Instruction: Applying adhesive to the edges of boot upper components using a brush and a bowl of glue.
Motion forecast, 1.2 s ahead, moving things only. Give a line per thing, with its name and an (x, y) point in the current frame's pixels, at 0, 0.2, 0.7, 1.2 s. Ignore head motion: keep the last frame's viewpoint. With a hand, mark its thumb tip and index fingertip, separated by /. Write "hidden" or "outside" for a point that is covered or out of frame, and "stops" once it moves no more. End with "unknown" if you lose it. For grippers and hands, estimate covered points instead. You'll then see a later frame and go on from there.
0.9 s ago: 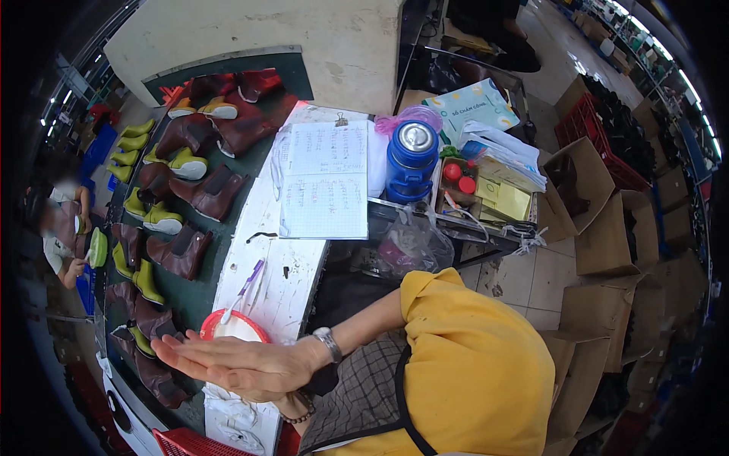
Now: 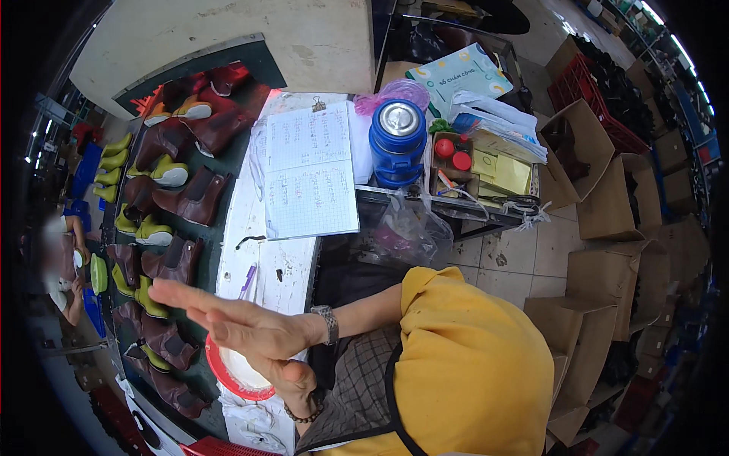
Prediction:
left hand: (290, 377)/(219, 317) (294, 376)/(218, 311) (306, 364)/(274, 301) (330, 340)/(328, 323)
right hand: (219, 336)/(162, 288) (221, 333)/(164, 275) (287, 260)/(248, 190) (495, 120)/(500, 119)

